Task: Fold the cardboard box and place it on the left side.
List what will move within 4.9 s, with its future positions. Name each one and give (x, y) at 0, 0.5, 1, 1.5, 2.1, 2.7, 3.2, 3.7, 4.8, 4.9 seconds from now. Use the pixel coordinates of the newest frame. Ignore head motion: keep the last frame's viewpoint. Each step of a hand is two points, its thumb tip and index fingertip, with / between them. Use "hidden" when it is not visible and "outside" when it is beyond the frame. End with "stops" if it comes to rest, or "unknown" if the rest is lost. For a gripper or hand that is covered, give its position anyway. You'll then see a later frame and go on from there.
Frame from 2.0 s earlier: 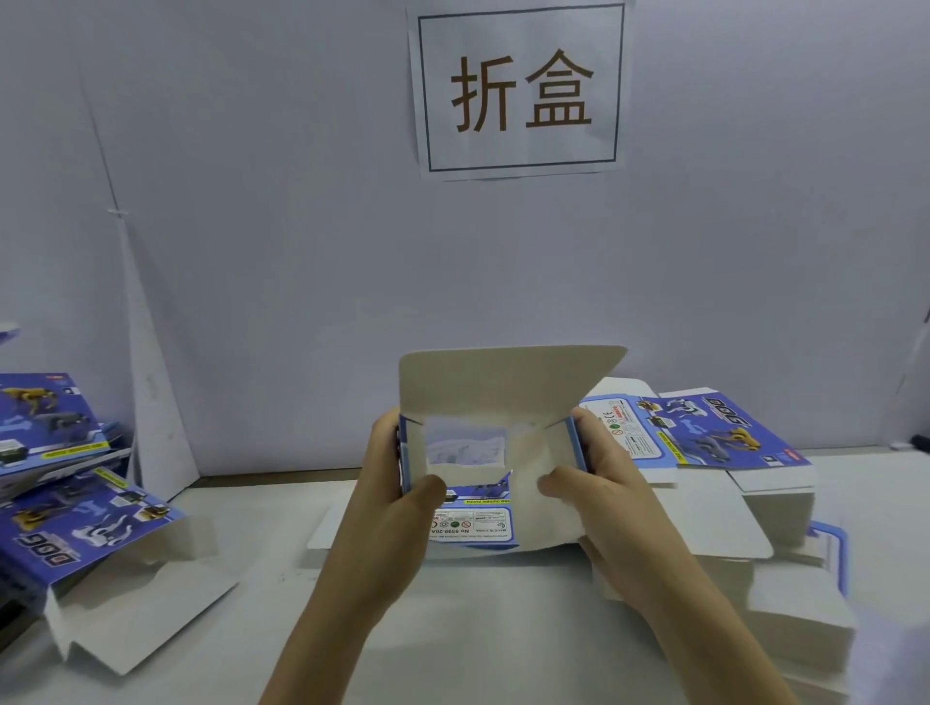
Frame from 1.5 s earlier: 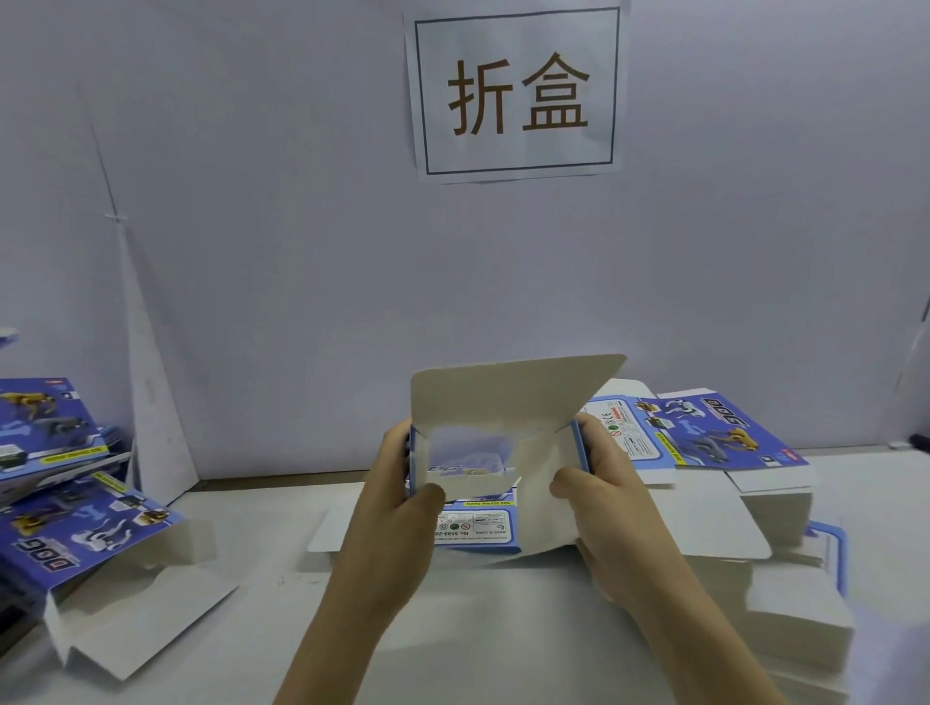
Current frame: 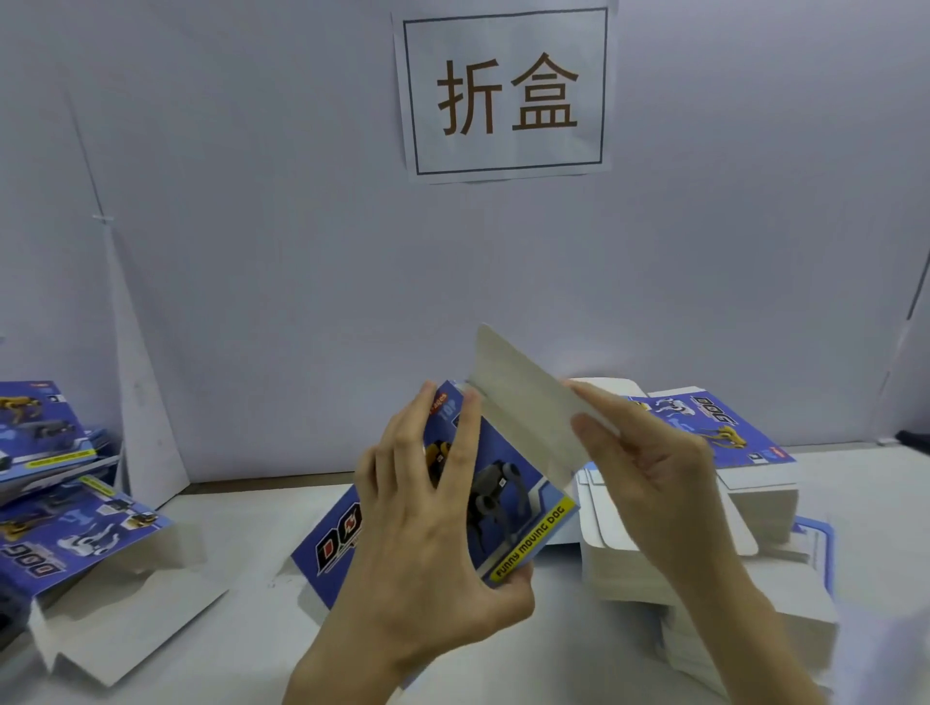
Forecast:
blue DOG toy cardboard box: (465, 494) (446, 505) (448, 508) (449, 507) (437, 506) (436, 512) (503, 559) (486, 566) (539, 453) (531, 437)
left hand: (529, 563)/(467, 389) (536, 591)/(506, 412) (529, 595)/(520, 424) (532, 588)/(519, 426) (528, 579)/(505, 429) (515, 571)/(480, 408) (427, 458)/(427, 433) (397, 453)/(414, 464) (513, 534)/(476, 402) (475, 483)/(449, 390)
right hand: (577, 415)/(558, 379) (551, 465)/(519, 397) (567, 416)/(541, 407) (538, 419)/(524, 408) (524, 439)/(497, 388) (530, 455)/(500, 388) (545, 417)/(528, 387) (532, 437)/(514, 440) (592, 405)/(557, 426) (614, 397)/(585, 426)

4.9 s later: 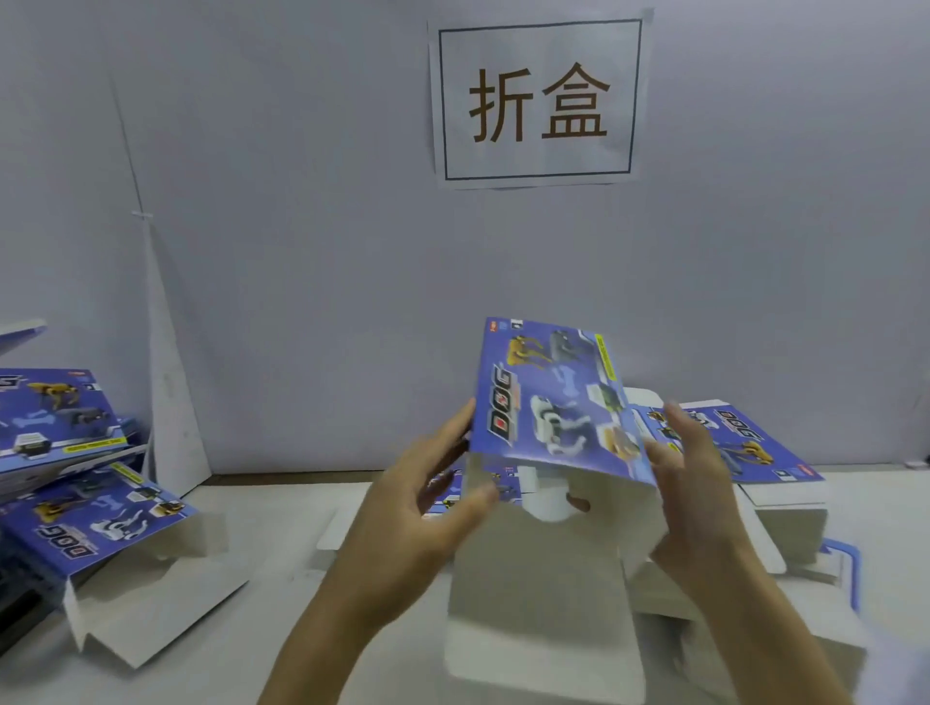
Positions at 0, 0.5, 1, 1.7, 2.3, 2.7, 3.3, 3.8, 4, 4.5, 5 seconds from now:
blue DOG toy cardboard box: (557, 443) (548, 460) (561, 522) (502, 425) (508, 414) (450, 437) outside (290, 481) stops
blue DOG toy cardboard box: (465, 494) (465, 494) (465, 494) (465, 494) (465, 494) (465, 494) (465, 494) (454, 506) (458, 509) (429, 478) (457, 420)
left hand: (506, 486)/(481, 394) (439, 446)/(450, 419) (420, 439)/(476, 475) (396, 433)/(379, 422) (390, 429)/(376, 425) (330, 518)/(365, 486) outside/(24, 251) (439, 556)/(447, 512) (450, 565)/(462, 516) (371, 511)/(389, 494) (371, 425)/(350, 377)
right hand: (644, 407)/(616, 435) (627, 412)/(615, 455) (627, 407)/(609, 445) (655, 438)/(671, 401) (637, 423)/(607, 410) (620, 419)/(600, 409) (481, 490)/(465, 485) (480, 538)/(466, 501) (490, 601)/(476, 550) (467, 499)/(452, 475) (562, 421)/(579, 391)

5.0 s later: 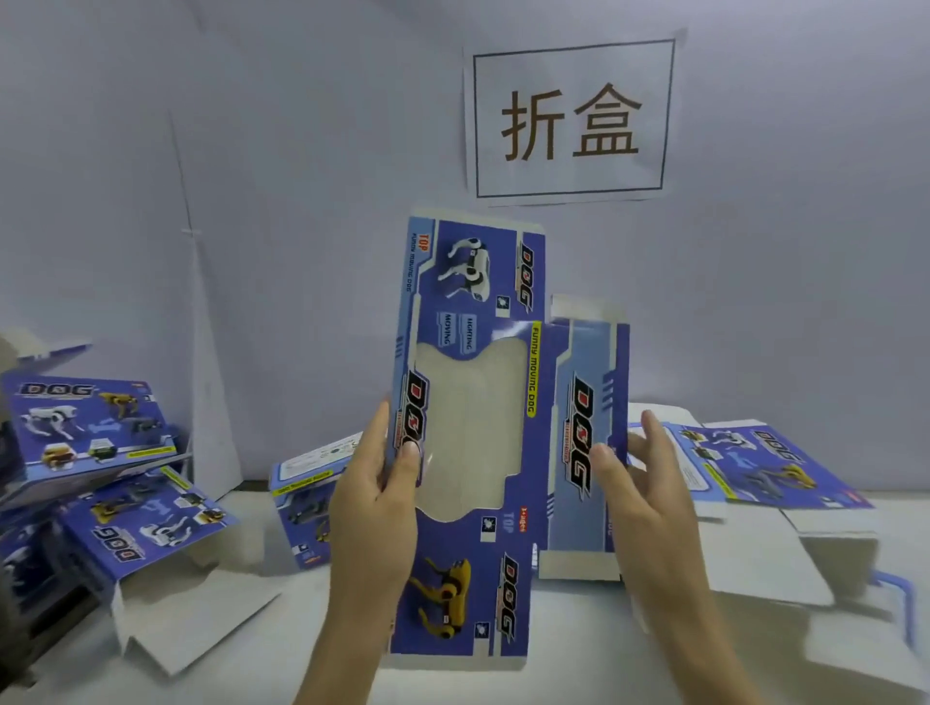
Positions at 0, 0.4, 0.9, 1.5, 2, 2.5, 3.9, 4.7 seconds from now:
blue DOG toy cardboard box: (494, 436) (521, 438) (534, 463) (578, 475) (537, 449) (578, 500) (539, 502) (532, 483)
left hand: (405, 438)/(385, 390) (421, 440)/(397, 385) (495, 497)/(444, 454) (481, 454)/(423, 404) (481, 471)/(465, 435) (530, 489)/(493, 434) (474, 519)/(487, 454) (580, 559)/(470, 384)
right hand: (596, 439)/(614, 409) (576, 464)/(582, 411) (579, 462)/(558, 462) (615, 443)/(592, 441) (594, 458)/(610, 401) (593, 484)/(585, 432) (577, 523)/(552, 457) (643, 421)/(653, 393)

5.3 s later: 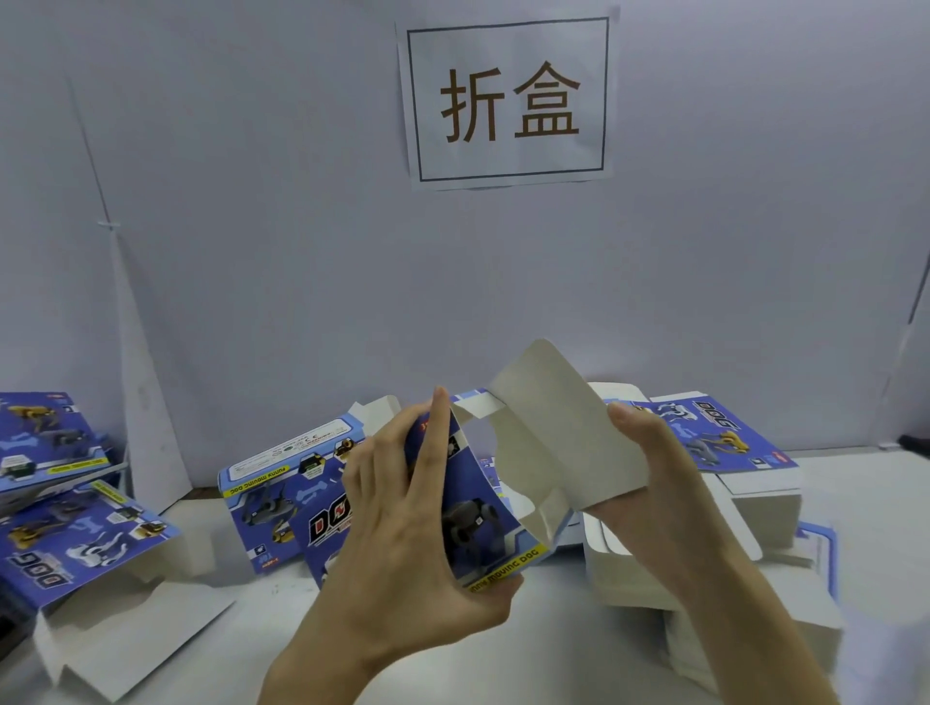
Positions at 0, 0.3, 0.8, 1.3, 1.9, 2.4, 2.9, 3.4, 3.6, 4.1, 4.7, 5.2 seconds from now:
blue DOG toy cardboard box: (458, 487) (451, 500) (452, 500) (454, 510) (454, 513) (442, 508) (437, 508) (424, 510) (426, 510) (454, 569) (393, 569) (473, 562)
left hand: (531, 573)/(448, 388) (546, 576)/(468, 385) (541, 579)/(468, 387) (544, 598)/(481, 393) (553, 612)/(496, 391) (531, 589)/(471, 401) (545, 575)/(455, 396) (535, 565)/(437, 397) (530, 557)/(426, 395) (504, 508)/(453, 380) (380, 472)/(364, 402) (407, 500)/(394, 389)
right hand: (617, 423)/(574, 420) (593, 451)/(543, 430) (595, 477)/(531, 442) (620, 438)/(578, 427) (627, 440)/(602, 424) (586, 416)/(557, 404) (503, 483)/(508, 391) (509, 445)/(486, 402) (501, 447)/(477, 407) (543, 494)/(518, 450) (492, 469)/(462, 438) (564, 432)/(563, 411)

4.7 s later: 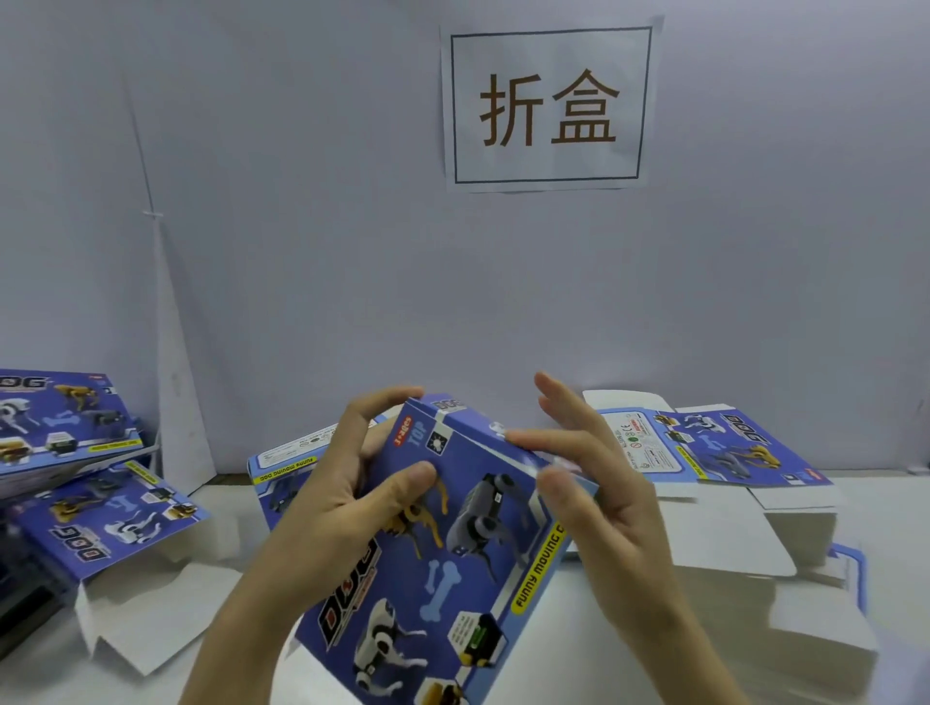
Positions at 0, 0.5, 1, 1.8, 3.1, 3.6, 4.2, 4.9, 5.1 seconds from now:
blue DOG toy cardboard box: (443, 560) (522, 558) (539, 570) (418, 491) (526, 464) (530, 455) (426, 443) (450, 450) (438, 455)
left hand: (428, 465)/(417, 396) (463, 493)/(445, 385) (465, 499)/(461, 422) (296, 425)/(285, 427) (421, 457)/(439, 422) (356, 422)/(408, 443) (337, 439)/(364, 427) (328, 451)/(356, 438) (318, 451)/(355, 435)
right hand: (541, 467)/(511, 435) (613, 435)/(613, 414) (618, 435)/(618, 441) (533, 531)/(502, 462) (601, 447)/(620, 420) (671, 409)/(616, 410) (669, 416)/(610, 428) (686, 407)/(652, 395) (661, 413)/(650, 414)

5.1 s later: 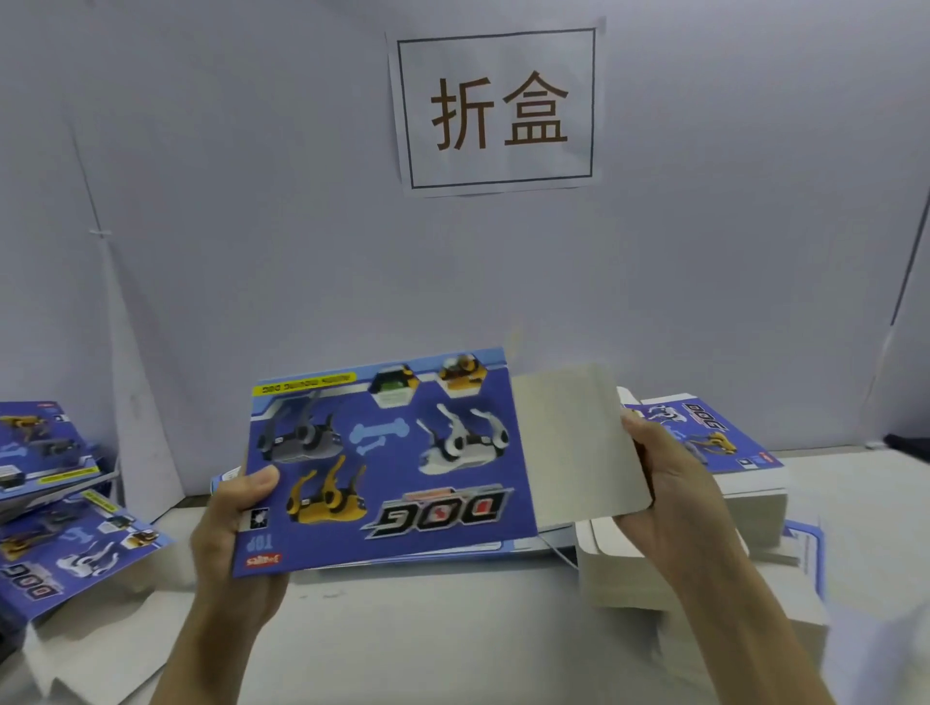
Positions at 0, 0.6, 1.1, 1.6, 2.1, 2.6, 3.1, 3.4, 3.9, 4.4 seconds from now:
blue DOG toy cardboard box: (225, 481) (225, 481) (225, 481) (225, 481) (225, 481) (225, 481) (292, 490) (286, 494) outside outside
blue DOG toy cardboard box: (392, 465) (420, 469) (416, 468) (395, 473) (272, 496) outside outside outside hidden hidden
blue DOG toy box with open flap: (73, 564) (73, 564) (73, 564) (73, 564) (73, 564) (73, 564) (73, 564) (73, 564) (73, 564) (110, 539)
left hand: (270, 469)/(306, 450) (295, 474)/(323, 430) (281, 477)/(324, 466) (282, 491)/(329, 493) (134, 560)/(169, 563) (45, 338)/(25, 291) (267, 525)/(264, 469) (243, 543)/(233, 488) outside (67, 514)/(77, 497)
right hand: (612, 408)/(599, 410) (629, 401)/(602, 391) (621, 402)/(592, 400) (622, 401)/(608, 416) (453, 476)/(425, 479) (420, 545)/(399, 557) (440, 546)/(418, 560) (421, 544)/(406, 508) (380, 568)/(421, 501) (413, 547)/(400, 515)

